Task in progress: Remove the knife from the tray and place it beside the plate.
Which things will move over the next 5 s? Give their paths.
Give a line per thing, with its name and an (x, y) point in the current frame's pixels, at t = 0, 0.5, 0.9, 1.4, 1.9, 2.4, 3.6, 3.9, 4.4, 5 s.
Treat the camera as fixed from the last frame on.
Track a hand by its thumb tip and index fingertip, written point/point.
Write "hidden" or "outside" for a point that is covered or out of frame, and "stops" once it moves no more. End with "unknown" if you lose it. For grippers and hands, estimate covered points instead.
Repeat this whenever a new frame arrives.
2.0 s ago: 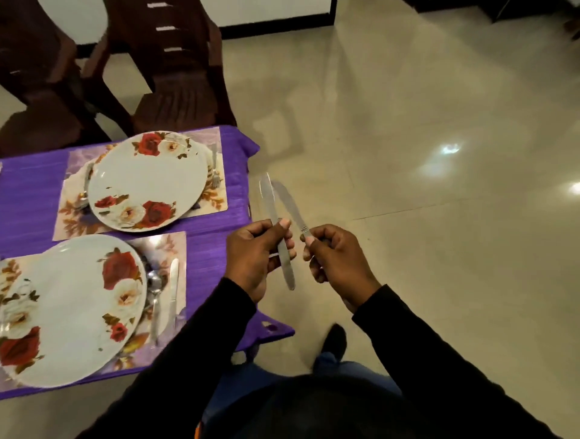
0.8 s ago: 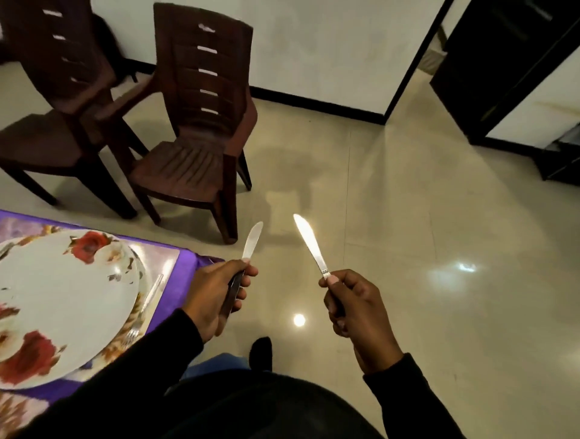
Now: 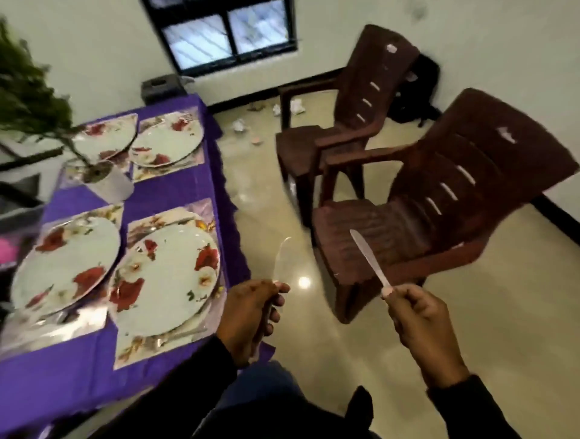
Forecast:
steel table knife: (380, 274) (238, 222) (221, 211) (176, 210) (174, 217) (176, 221) (173, 221) (175, 221) (173, 224) (169, 219)
steel table knife: (274, 290) (186, 276) (169, 270) (145, 213) (158, 194) (163, 190) (156, 194) (156, 193) (159, 190) (159, 187)
left hand: (278, 286)/(289, 293) (188, 269)/(201, 264) (172, 263)/(181, 262) (147, 217)/(155, 216) (157, 202)/(162, 199) (161, 196)/(167, 195) (155, 201)/(160, 199) (155, 200)/(160, 199) (157, 196)/(162, 196) (157, 193)/(162, 195)
right hand: (383, 288)/(385, 304) (252, 229)/(248, 240) (229, 213)/(223, 220) (181, 204)/(184, 209) (176, 212)/(176, 212) (181, 213)/(162, 220) (181, 217)/(155, 221) (180, 215)/(158, 216) (184, 218)/(162, 225) (171, 213)/(151, 213)

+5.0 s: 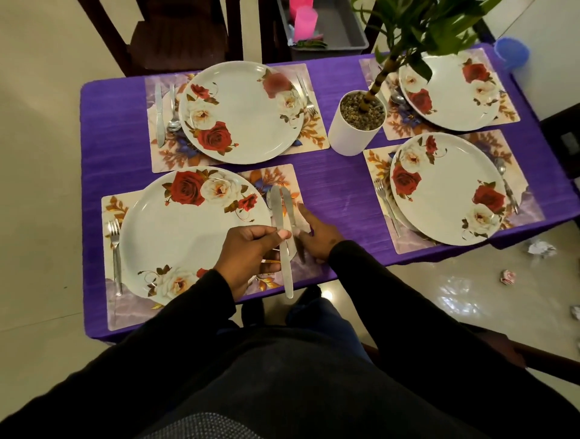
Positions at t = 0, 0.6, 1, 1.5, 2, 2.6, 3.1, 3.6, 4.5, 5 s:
steel table knife: (282, 242) (382, 217) (446, 206) (502, 194) (503, 189) (496, 187) (499, 186) (499, 199) stops
left hand: (286, 231)/(289, 235) (395, 211)/(394, 216) (464, 201)/(467, 204) (520, 184)/(518, 189) (512, 179)/(512, 185) (505, 177)/(497, 182) (504, 177)/(495, 178) (569, 153)/(572, 160) outside outside
right hand: (296, 229)/(299, 200) (392, 194)/(383, 206) (468, 197)/(457, 193) (522, 198)/(510, 173) (532, 193)/(515, 162) (527, 192)/(508, 167) (528, 190)/(515, 160) outside/(578, 146) outside outside

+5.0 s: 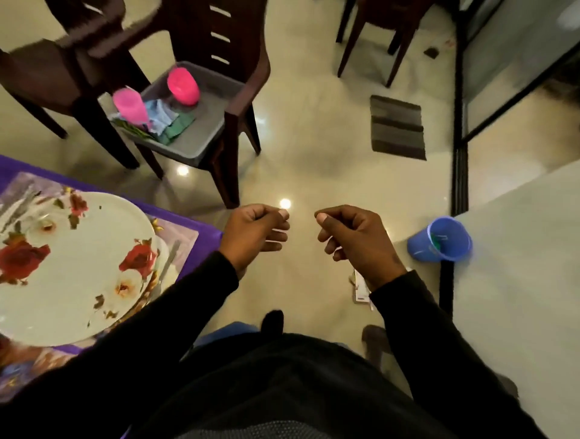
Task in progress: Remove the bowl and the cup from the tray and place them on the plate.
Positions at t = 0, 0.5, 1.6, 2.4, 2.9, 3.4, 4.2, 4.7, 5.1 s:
pink plastic bowl: (183, 86) (183, 86) (183, 86) (176, 57) (165, 52) (112, 132) (37, 223) (33, 232) outside
left hand: (284, 212)/(286, 219) (261, 110)/(266, 116) (176, 63)/(174, 80) (153, 54)/(166, 70) (145, 58)/(158, 66) (99, 145)/(110, 148) (20, 240)/(31, 236) (11, 235)/(45, 255) (48, 232)/(69, 250)
right hand: (320, 215)/(315, 218) (271, 98)/(269, 106) (175, 54)/(186, 58) (180, 44)/(163, 41) (166, 31)/(140, 32) (98, 103)/(91, 117) outside (54, 195)/outside outside

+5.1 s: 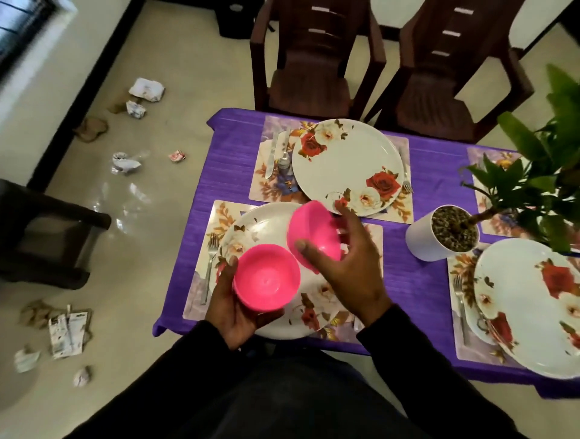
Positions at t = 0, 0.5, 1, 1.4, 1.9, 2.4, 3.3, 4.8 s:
pink plastic bowl: (314, 235) (321, 248) (316, 239) stops
pink plastic bowl: (266, 277) (257, 283) (242, 287) (248, 285) (310, 289) (478, 303) outside (578, 280)
left hand: (243, 258)/(270, 265) (230, 263)/(265, 270) (216, 271)/(250, 269) (220, 265)/(251, 269) (293, 265)/(320, 276) (476, 299)/(449, 300) outside/(565, 306) outside
right hand: (298, 245)/(334, 201) (304, 269)/(326, 219) (298, 258)/(324, 214) (289, 237)/(310, 214) (293, 325)/(312, 245) (476, 339)/(481, 257) outside outside

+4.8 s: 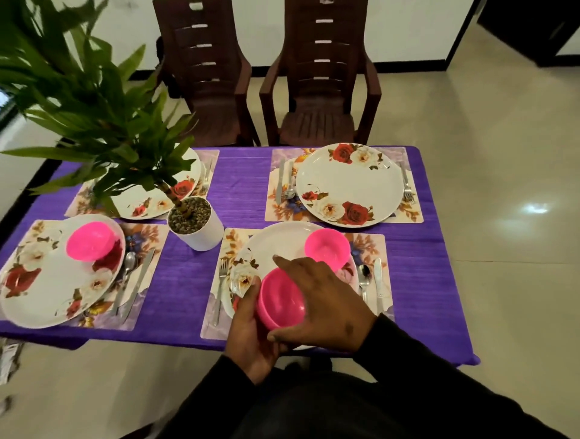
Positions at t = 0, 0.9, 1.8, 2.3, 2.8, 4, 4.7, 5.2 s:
pink plastic bowl: (285, 299) (466, 243) outside outside outside outside (334, 109) (320, 184)
pink plastic bowl: hidden (433, 285) (546, 274) outside (554, 73) (371, 14) (390, 101) (362, 125)
left hand: (260, 280)/(283, 280) (417, 247)/(428, 250) (523, 252)/(526, 251) outside/(577, 149) (536, 63)/(542, 64) (367, 4)/(351, 33) (398, 111)/(387, 126) (381, 129)/(370, 146)
right hand: (269, 335)/(275, 253) (463, 279)/(470, 191) outside outside outside outside (366, 91)/(320, 107) (332, 164)/(314, 190)

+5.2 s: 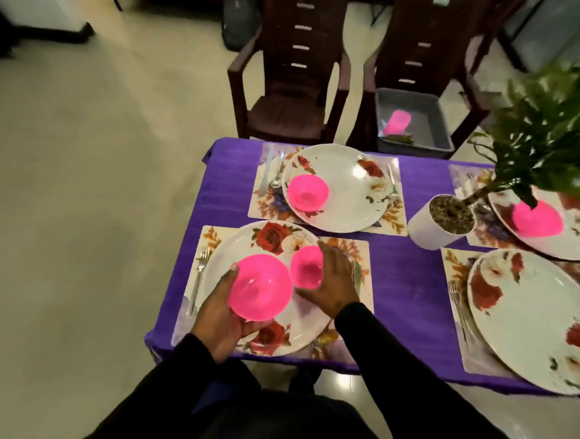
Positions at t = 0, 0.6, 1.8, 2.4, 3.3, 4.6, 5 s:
pink plastic bowl: (259, 287) (277, 306) (553, 333) (567, 299) (558, 291) stops
left hand: (237, 269)/(252, 266) (251, 291)/(268, 285) (562, 313)/(546, 325) (568, 300)/(557, 296) outside/(572, 281) outside outside
right hand: (294, 288)/(321, 242) (298, 292)/(323, 236) outside outside outside outside outside

